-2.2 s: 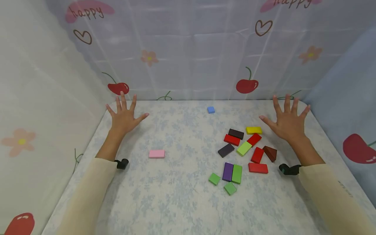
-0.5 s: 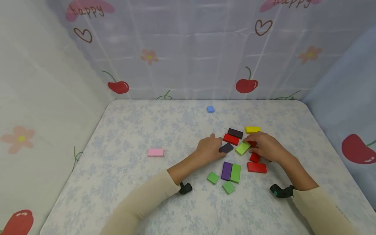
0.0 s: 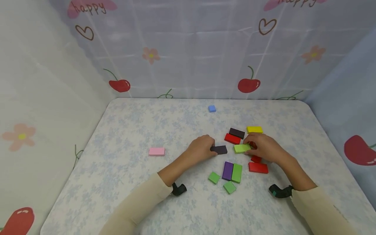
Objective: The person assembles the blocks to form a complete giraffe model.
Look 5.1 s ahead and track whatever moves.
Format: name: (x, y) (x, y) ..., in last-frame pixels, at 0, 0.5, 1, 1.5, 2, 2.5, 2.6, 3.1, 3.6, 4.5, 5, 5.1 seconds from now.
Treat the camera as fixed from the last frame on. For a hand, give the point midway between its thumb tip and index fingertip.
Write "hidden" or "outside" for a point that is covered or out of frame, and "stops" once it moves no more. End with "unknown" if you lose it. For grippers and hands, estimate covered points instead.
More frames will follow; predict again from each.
dark gray rectangular block: (219, 150) (202, 152) stops
lime rectangular block: (242, 148) (222, 152) (217, 152) stops
green rectangular block: (237, 173) (237, 173) (237, 173) (237, 173) (237, 173) (237, 173) (237, 173) (238, 175) (239, 177) (208, 165) (205, 165) (203, 164)
left hand: (216, 153) (201, 153) stops
right hand: (246, 150) (227, 154) (221, 155) (220, 154) (220, 155) (235, 160) (237, 166) (241, 174) (242, 178) (212, 166) (211, 169) (210, 169)

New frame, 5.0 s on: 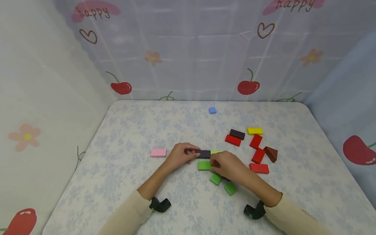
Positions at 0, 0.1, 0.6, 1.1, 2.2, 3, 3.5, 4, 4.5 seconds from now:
purple rectangular block: (228, 170) (228, 170) (228, 170) (228, 170) (220, 163) stops
right hand: (212, 170) (211, 169) (209, 165) (231, 164) (226, 166) (225, 162) (238, 144) (234, 144) (231, 144)

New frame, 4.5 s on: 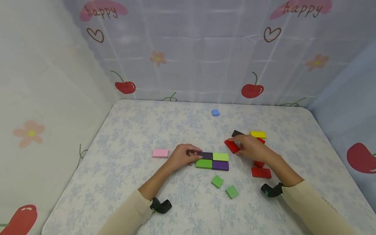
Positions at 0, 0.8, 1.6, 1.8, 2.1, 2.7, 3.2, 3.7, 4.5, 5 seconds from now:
red rectangular block: (232, 146) (230, 147) (205, 176) (202, 179) (201, 178) (199, 176) stops
right hand: (234, 147) (231, 147) (206, 179) (202, 183) (202, 183) (201, 180) (202, 179) (242, 162) (262, 174) (258, 178)

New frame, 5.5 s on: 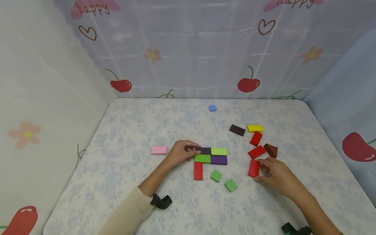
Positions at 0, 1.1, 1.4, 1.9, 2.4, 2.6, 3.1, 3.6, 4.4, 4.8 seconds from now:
red rectangular block: (254, 168) (229, 173) (228, 172) (226, 171) stops
right hand: (256, 171) (233, 174) (230, 174) (228, 174) (228, 174) (228, 174) (227, 174) (230, 186) stops

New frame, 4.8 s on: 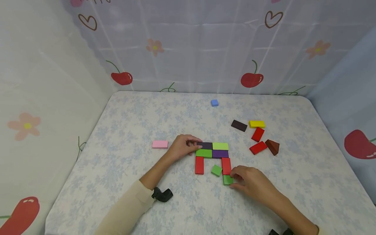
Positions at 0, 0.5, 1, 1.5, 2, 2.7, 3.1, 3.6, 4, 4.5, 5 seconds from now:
red rectangular block: (258, 148) (258, 148) (258, 148) (258, 148) (258, 148) (258, 148) (258, 148) (258, 148) (258, 148) (257, 147) (247, 147)
small green square block: (217, 170) (217, 170) (216, 171) (207, 182) (205, 183) (200, 179) stops
right hand: (232, 183) (228, 177) (217, 176) (209, 186) (209, 187) (203, 184) (202, 183) (224, 157) (260, 151) (259, 153) (250, 151)

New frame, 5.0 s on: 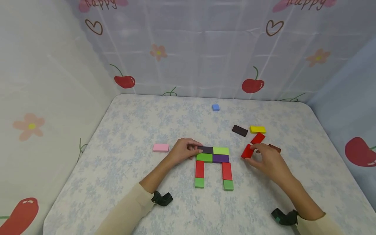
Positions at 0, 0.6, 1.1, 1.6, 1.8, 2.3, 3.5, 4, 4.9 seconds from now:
red rectangular block: (248, 151) (234, 151) stops
dark brown rectangular block: (240, 131) (240, 131) (240, 131) (240, 131) (240, 131) (240, 131) (238, 134) (239, 135) (237, 139)
right hand: (250, 156) (237, 154) (236, 154) (236, 156) (235, 156) (240, 147) (241, 133) (239, 136) (238, 139)

